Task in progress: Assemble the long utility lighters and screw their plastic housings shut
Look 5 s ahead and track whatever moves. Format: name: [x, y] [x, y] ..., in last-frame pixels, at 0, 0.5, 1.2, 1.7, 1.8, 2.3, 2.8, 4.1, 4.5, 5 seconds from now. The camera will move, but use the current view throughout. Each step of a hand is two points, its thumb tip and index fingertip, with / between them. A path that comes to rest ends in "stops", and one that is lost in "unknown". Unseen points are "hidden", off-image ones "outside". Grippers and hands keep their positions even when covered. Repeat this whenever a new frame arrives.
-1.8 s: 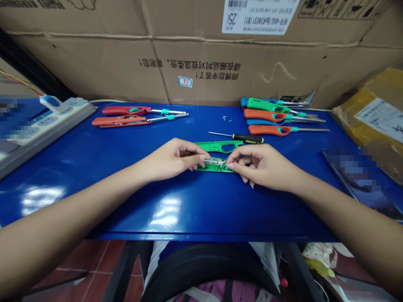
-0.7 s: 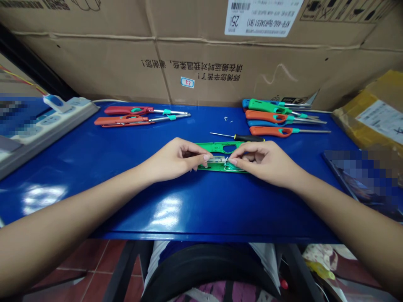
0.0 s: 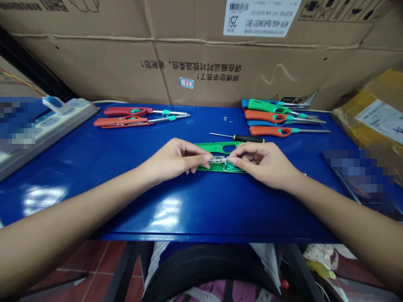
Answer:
green lighter body with mechanism and metal nozzle: [220, 166] [217, 167] [215, 164] [215, 160] [215, 159] [215, 161] [214, 159] [220, 163] stops
left hand: [213, 159]/[211, 165] [206, 161]/[208, 163] [201, 162]/[203, 159] [202, 156]/[207, 153] [202, 158]/[208, 155] [203, 161]/[208, 159] [202, 155]/[204, 155] [210, 170]/[221, 167] stops
right hand: [228, 161]/[228, 163] [231, 165]/[227, 166] [229, 174]/[216, 167] [228, 173]/[213, 157] [228, 172]/[213, 155] [228, 173]/[215, 156] [226, 178]/[211, 158] [233, 163]/[231, 164] [233, 164]/[232, 167] [232, 166]/[231, 169]

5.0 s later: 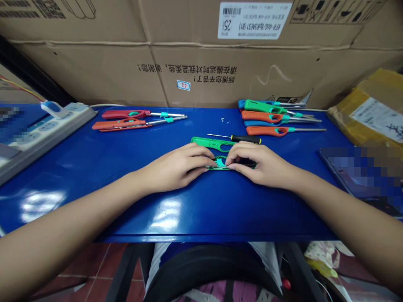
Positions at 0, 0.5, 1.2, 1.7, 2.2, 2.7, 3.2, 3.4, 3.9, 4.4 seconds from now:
green plastic housing cover: [215, 144] [215, 144] [215, 144] [215, 144] [215, 144] [215, 144] [216, 145] [218, 150] [215, 155] [214, 162]
left hand: [208, 170]/[217, 169] [205, 170]/[218, 169] [205, 170]/[218, 169] [205, 171]/[220, 170] [206, 172]/[221, 171] [205, 170]/[221, 169] [205, 166]/[218, 160] [201, 154]/[212, 148] [199, 163]/[210, 150] [198, 169]/[205, 160]
right hand: [229, 166]/[228, 169] [233, 165]/[234, 166] [233, 165]/[232, 166] [236, 159]/[235, 155] [235, 164]/[240, 167] [236, 157]/[241, 162] [237, 154]/[233, 154] [237, 157]/[236, 156] [232, 151]/[229, 143] [228, 170]/[222, 159]

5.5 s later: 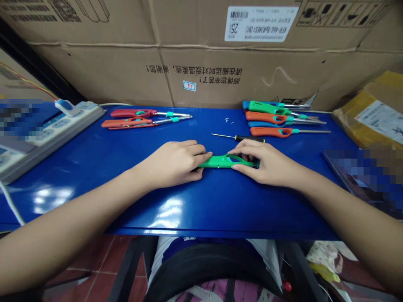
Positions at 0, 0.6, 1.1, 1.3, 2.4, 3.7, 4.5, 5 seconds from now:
green lighter body with mechanism and metal nozzle: [220, 165] [221, 163] [223, 163] [228, 166] [221, 162] [214, 155] [216, 153] [217, 154]
green plastic housing cover: [220, 161] [221, 158] [222, 160] [227, 162] [221, 164] [213, 153] [216, 150] [216, 151]
left hand: [202, 168]/[210, 156] [208, 164]/[210, 156] [210, 165]/[213, 158] [216, 169]/[220, 161] [219, 157]/[218, 161] [204, 151]/[207, 151] [212, 157]/[213, 151] [214, 156]/[212, 152]
right hand: [233, 167]/[226, 157] [235, 168]/[227, 165] [235, 169]/[225, 161] [231, 172]/[223, 163] [237, 164]/[230, 161] [246, 162]/[243, 153] [241, 162]/[231, 153] [240, 160]/[239, 157]

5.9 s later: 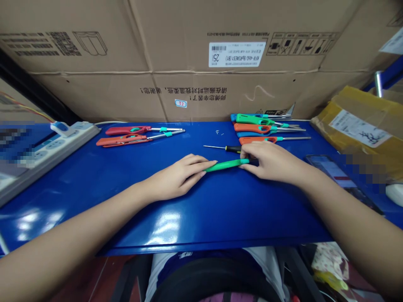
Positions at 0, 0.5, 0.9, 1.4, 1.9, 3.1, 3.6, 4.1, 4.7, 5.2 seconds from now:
green lighter body with mechanism and metal nozzle: [220, 167] [218, 172] [221, 173] [224, 172] [223, 172] [224, 173] [224, 173] [224, 173] [227, 176] [228, 178]
green plastic housing cover: [220, 165] [218, 170] [221, 171] [224, 171] [223, 171] [224, 171] [224, 171] [224, 171] [227, 174] [228, 176]
black and yellow screwdriver: [232, 148] [232, 147] [231, 151] [246, 133] [247, 135] [240, 141] [241, 147] [231, 144] [234, 131] [235, 147]
tiny silver screw: hidden hidden hidden [216, 131] [221, 134] [203, 159] [205, 166] [201, 167] [200, 161] [211, 177]
left hand: [204, 174]/[220, 163] [201, 177]/[209, 168] [205, 180]/[211, 169] [207, 178]/[214, 165] [205, 179]/[214, 164] [207, 164]/[207, 163] [208, 171]/[208, 172] [204, 169]/[204, 170] [211, 188]/[214, 173] [216, 192]/[217, 176]
right hand: [244, 164]/[245, 163] [242, 151]/[238, 143] [238, 154]/[238, 150] [246, 136]/[245, 134] [246, 140]/[246, 136] [252, 129]/[244, 136] [250, 134]/[246, 140] [231, 135]/[227, 136] [233, 111]/[233, 108] [235, 121]/[239, 129]

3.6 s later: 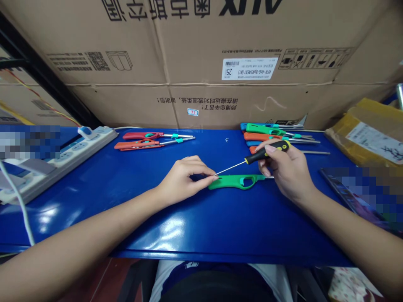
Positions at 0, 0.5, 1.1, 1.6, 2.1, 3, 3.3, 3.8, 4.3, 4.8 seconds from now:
green lighter body with mechanism and metal nozzle: [234, 182] [234, 182] [238, 185] [238, 187] [238, 188] [239, 188] [238, 188] [238, 188] [236, 188] [240, 189]
green plastic housing cover: [234, 180] [234, 180] [238, 184] [238, 185] [237, 186] [239, 186] [238, 186] [238, 186] [236, 186] [240, 187]
black and yellow screwdriver: [254, 158] [247, 156] [248, 144] [249, 159] [240, 165] [241, 165] [242, 168] [236, 167] [233, 170] [234, 167]
tiny silver screw: [215, 174] [212, 175] [212, 169] [223, 187] [219, 189] [222, 190] [222, 190] [220, 191] [219, 192] hidden
left hand: [219, 179]/[219, 180] [215, 177]/[214, 178] [220, 196]/[223, 181] [225, 201]/[226, 184] [224, 200]/[226, 185] [224, 201]/[225, 185] [223, 200]/[225, 186] [224, 201]/[226, 186] stops
right hand: [263, 145]/[258, 151] [245, 147]/[240, 147] [249, 125]/[247, 120] [250, 134]/[253, 141] [240, 147]/[244, 149] [228, 164]/[230, 141] [232, 164]/[226, 144] [230, 170]/[227, 134] [231, 169]/[221, 142] [233, 165]/[223, 135]

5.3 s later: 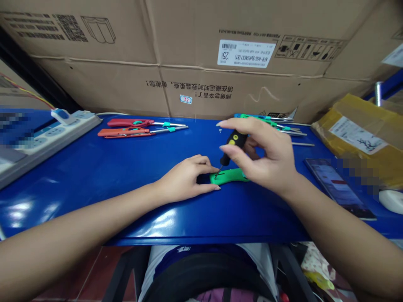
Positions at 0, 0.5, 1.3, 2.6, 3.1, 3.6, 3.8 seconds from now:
green lighter body with mechanism and metal nozzle: [233, 176] [233, 176] [233, 176] [229, 175] [231, 175] [225, 176] [223, 177]
green plastic housing cover: [233, 174] [233, 174] [233, 175] [229, 174] [231, 174] [225, 175] [224, 176]
black and yellow screwdriver: [230, 151] [232, 147] [235, 153] [238, 148] [222, 160] [238, 157] [229, 153]
right hand: [229, 148]/[219, 124] [233, 145]/[219, 119] [228, 152]/[218, 130] [223, 154]/[222, 132] [215, 170]/[202, 148] [218, 160]/[213, 136] [223, 156]/[204, 124]

